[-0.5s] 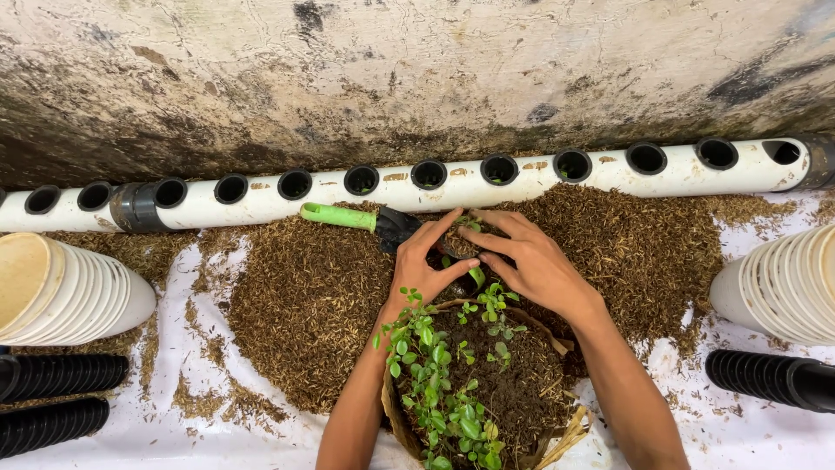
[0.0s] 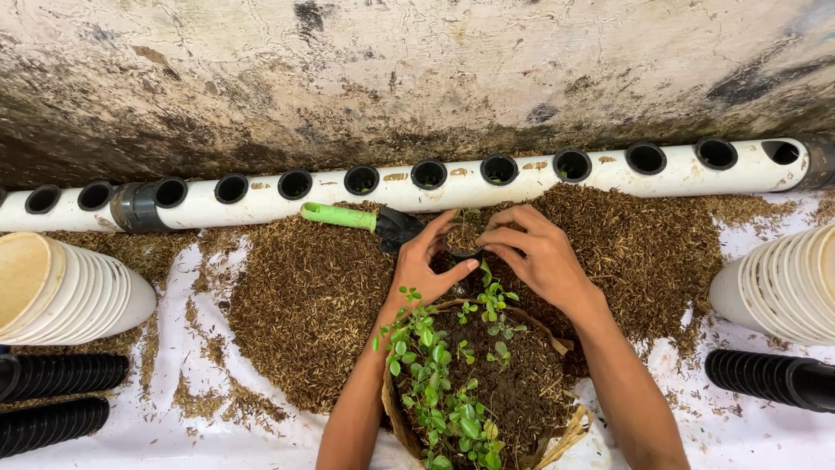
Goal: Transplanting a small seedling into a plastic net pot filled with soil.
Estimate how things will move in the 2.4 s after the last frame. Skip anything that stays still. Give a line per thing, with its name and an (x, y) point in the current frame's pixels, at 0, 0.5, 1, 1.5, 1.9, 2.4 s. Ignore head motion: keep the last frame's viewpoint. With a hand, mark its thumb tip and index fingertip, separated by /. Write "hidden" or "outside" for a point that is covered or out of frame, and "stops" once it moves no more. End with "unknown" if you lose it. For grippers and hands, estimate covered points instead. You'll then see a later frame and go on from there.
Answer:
left hand: (476, 263)/(455, 209) (475, 264)/(455, 213) (466, 249)/(452, 205) (464, 249)/(445, 229) (465, 248)/(456, 224) (468, 255)/(458, 215)
right hand: (490, 248)/(477, 243) (487, 262)/(458, 230) (478, 260)/(462, 216) (479, 252)/(467, 226) (484, 250)/(468, 244) (479, 251)/(468, 226)

